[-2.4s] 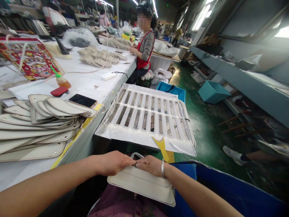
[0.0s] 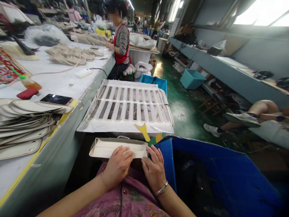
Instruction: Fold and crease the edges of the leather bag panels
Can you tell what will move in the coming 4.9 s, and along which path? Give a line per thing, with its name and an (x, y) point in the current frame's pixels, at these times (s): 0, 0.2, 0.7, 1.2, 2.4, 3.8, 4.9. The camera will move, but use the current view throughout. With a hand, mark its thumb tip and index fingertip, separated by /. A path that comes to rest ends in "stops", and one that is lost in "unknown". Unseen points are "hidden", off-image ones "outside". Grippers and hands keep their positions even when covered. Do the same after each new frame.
left hand: (130, 161)/(135, 158) (131, 158)/(132, 159) (131, 156)/(131, 156) (124, 159)/(123, 159) (103, 154)/(102, 153) (96, 150)/(100, 138) (139, 166)/(139, 143)
right hand: (145, 160)/(142, 160) (145, 159)/(144, 159) (142, 169)/(136, 158) (135, 172)/(133, 158) (118, 164)/(116, 153) (124, 167)/(124, 154) (156, 152)/(153, 163)

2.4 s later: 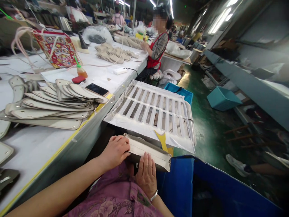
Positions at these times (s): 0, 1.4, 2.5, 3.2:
yellow forked plastic tool: (162, 140) (162, 140) (162, 140) (174, 138)
left hand: (129, 153)/(129, 152) (123, 147)/(129, 136) (160, 179)/(162, 153) (159, 178)/(163, 153)
right hand: (138, 168)/(140, 157) (144, 173)/(147, 160) (181, 171)/(173, 181) (178, 143)/(178, 147)

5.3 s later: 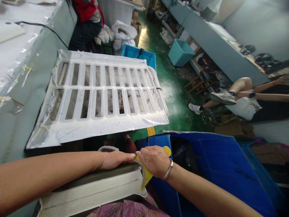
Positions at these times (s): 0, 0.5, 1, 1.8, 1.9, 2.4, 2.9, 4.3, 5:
olive and cream leather bag: hidden (94, 191) (93, 194) (96, 191) (97, 188) (101, 184) (101, 181) (96, 188) (96, 185)
yellow forked plastic tool: (148, 170) (147, 172) (147, 172) (149, 176) (155, 171) (159, 173) (174, 174) (155, 195) (154, 193)
right hand: (137, 152)/(143, 158) (134, 156)/(139, 159) (131, 156)/(137, 158) (140, 154)/(145, 162) (146, 148)/(151, 160) (148, 138)/(145, 162) (176, 144)/(167, 156) (148, 186)/(149, 184) (149, 185)/(148, 187)

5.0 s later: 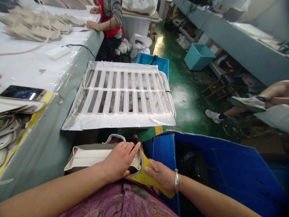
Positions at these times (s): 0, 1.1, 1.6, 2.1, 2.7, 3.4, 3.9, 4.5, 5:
olive and cream leather bag: (103, 159) (103, 158) (103, 158) (104, 158) (103, 156) (103, 157) (106, 158) (105, 167) (103, 162)
yellow forked plastic tool: (147, 174) (144, 169) (142, 165) (170, 169) (159, 148) (156, 141) (156, 136) (124, 145) (101, 141)
left hand: (130, 171)/(140, 144) (134, 181)/(138, 147) (134, 179)/(138, 147) (133, 173)/(136, 143) (138, 167)/(138, 145) (138, 167)/(140, 146) (139, 169)/(138, 146) (92, 165)/(93, 144) (63, 148)/(87, 141)
right hand: (143, 168)/(144, 172) (143, 168)/(139, 167) (142, 163)/(140, 166) (161, 162)/(159, 162) (154, 143)/(149, 144) (148, 135)/(146, 135) (151, 129)/(148, 130) (116, 139)/(122, 140) (94, 132)/(103, 134)

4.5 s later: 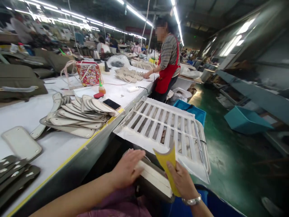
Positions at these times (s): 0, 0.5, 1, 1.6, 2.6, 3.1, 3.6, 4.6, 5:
olive and cream leather bag: (151, 178) (147, 174) (145, 173) (144, 175) (146, 172) (146, 176) (147, 175) (152, 173) (154, 175)
yellow forked plastic tool: (169, 169) (143, 156) (134, 152) (136, 155) (148, 164) (149, 193) (122, 186) (119, 173) (123, 173)
left hand: (143, 170)/(146, 155) (125, 147)/(135, 151) (118, 147)/(134, 156) (121, 156)/(126, 160) (131, 149)/(136, 152) (132, 153)/(134, 153) (124, 144)/(135, 150) (131, 147)/(134, 152) (133, 148)/(134, 153)
right hand: (167, 160)/(166, 165) (142, 147)/(145, 152) (125, 144)/(132, 147) (127, 148)/(132, 150) (143, 152)/(148, 159) (148, 183)/(149, 180) (126, 171)/(122, 177) (121, 168)/(109, 184) (124, 169)/(113, 183)

